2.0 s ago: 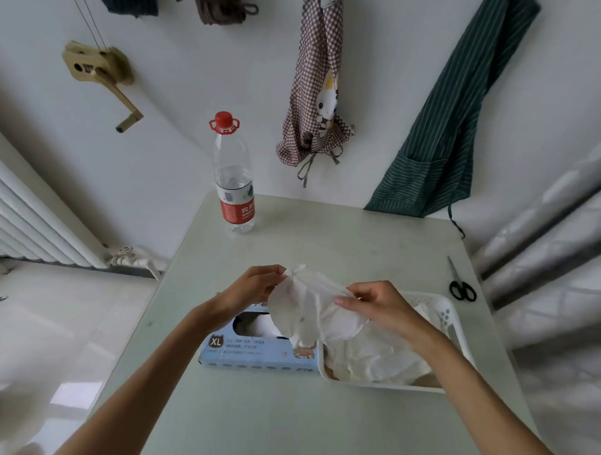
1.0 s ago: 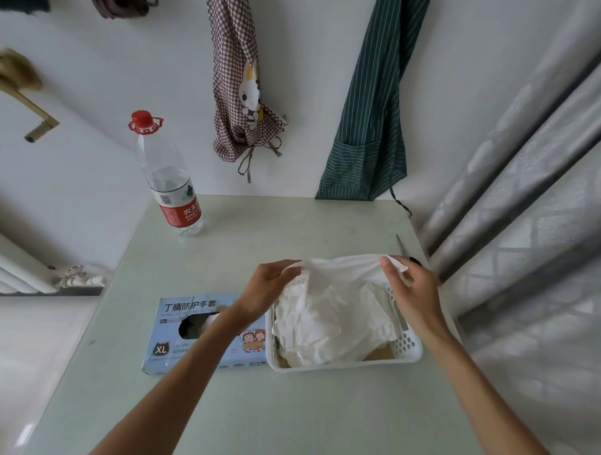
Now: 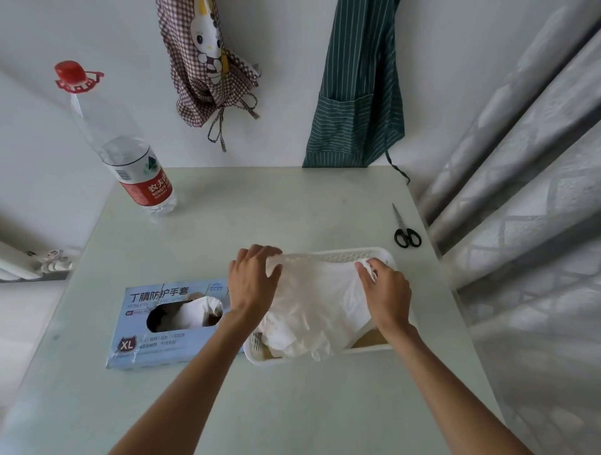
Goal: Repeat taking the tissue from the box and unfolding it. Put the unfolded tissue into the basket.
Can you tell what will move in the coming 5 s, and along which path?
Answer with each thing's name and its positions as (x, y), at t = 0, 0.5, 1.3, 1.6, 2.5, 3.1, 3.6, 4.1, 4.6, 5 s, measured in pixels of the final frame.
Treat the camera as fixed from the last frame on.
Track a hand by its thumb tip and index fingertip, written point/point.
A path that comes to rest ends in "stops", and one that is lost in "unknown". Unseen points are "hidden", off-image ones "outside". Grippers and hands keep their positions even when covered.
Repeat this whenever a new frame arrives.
white disposable glove (tissue): (195, 312) (195, 312) (195, 312) (195, 312) (198, 301) (200, 310) (198, 304) (188, 318) (172, 298) (144, 294)
left hand: (277, 261)/(278, 248) (328, 325)/(299, 282) (313, 326)/(291, 263) (216, 341)/(178, 286) (171, 297)/(173, 304) (182, 301)/(183, 289) (158, 312)/(160, 307) (169, 291)/(176, 299) (133, 281)/(136, 284) (96, 259)/(105, 259)
right hand: (360, 260)/(365, 271) (357, 267)/(368, 256) (347, 303)/(353, 268) (226, 295)/(230, 288) (196, 316)/(199, 285) (193, 322)/(209, 307) (223, 271)/(223, 276) (189, 304)/(190, 299) (216, 312)/(211, 306) (205, 300)/(203, 283)

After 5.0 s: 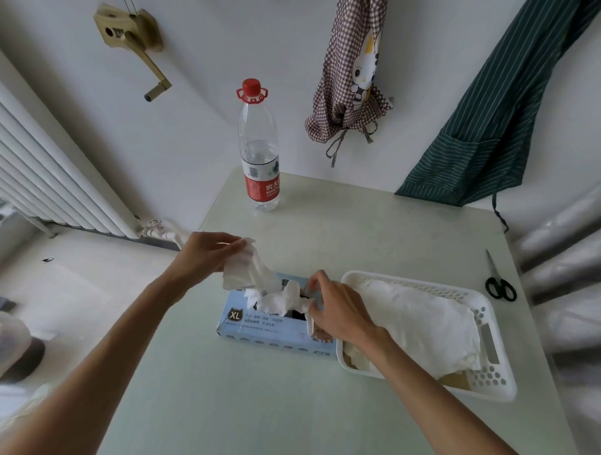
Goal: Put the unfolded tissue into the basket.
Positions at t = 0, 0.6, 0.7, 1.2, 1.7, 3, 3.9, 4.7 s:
white disposable glove (tissue): (252, 277) (294, 285) (318, 289) (400, 297) (452, 300) (424, 328) (438, 328) (437, 333)
left hand: (244, 239)/(248, 241) (288, 260)/(272, 227) (313, 295)/(319, 235) (397, 282)/(363, 276) (402, 261)/(399, 266) (381, 284)/(385, 280) (396, 317)/(394, 288) (426, 365)/(410, 293)
right hand: (310, 297)/(309, 282) (314, 256)/(310, 258) (318, 261)/(313, 265) (410, 260)/(411, 257) (479, 273)/(488, 267) (465, 314)/(465, 305) (460, 327)/(469, 315) (449, 332)/(436, 321)

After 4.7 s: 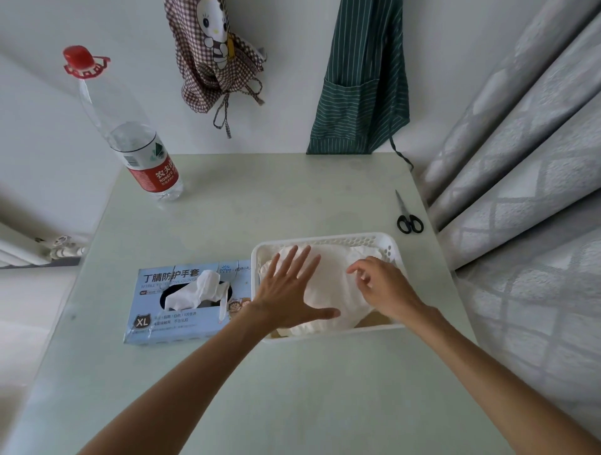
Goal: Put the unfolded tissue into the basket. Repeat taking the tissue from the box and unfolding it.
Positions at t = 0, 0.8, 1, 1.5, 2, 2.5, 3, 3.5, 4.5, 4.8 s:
white disposable glove (tissue): (329, 286) (304, 285) (304, 285) (304, 285) (304, 285) hidden hidden hidden hidden hidden
white disposable glove (tissue): (199, 291) (199, 291) (201, 289) (186, 279) (227, 257) (278, 256) (304, 250) (327, 241) (267, 270) (309, 287)
left hand: (337, 315)/(318, 251) (270, 285)/(261, 251) (205, 297)/(189, 283) (171, 263)/(171, 268) (207, 289)/(211, 235) (278, 248)/(273, 246) (296, 254)/(281, 249) (299, 227)/(302, 226) (243, 223)/(248, 228) (300, 243)/(298, 244)
right hand: (357, 278)/(346, 270) (342, 270)/(329, 258) (249, 273)/(239, 262) (206, 267)/(205, 259) (245, 244)/(226, 230) (305, 221)/(298, 218) (327, 223)/(320, 222) (360, 208)/(359, 210) (318, 224)/(314, 244) (358, 255)/(354, 266)

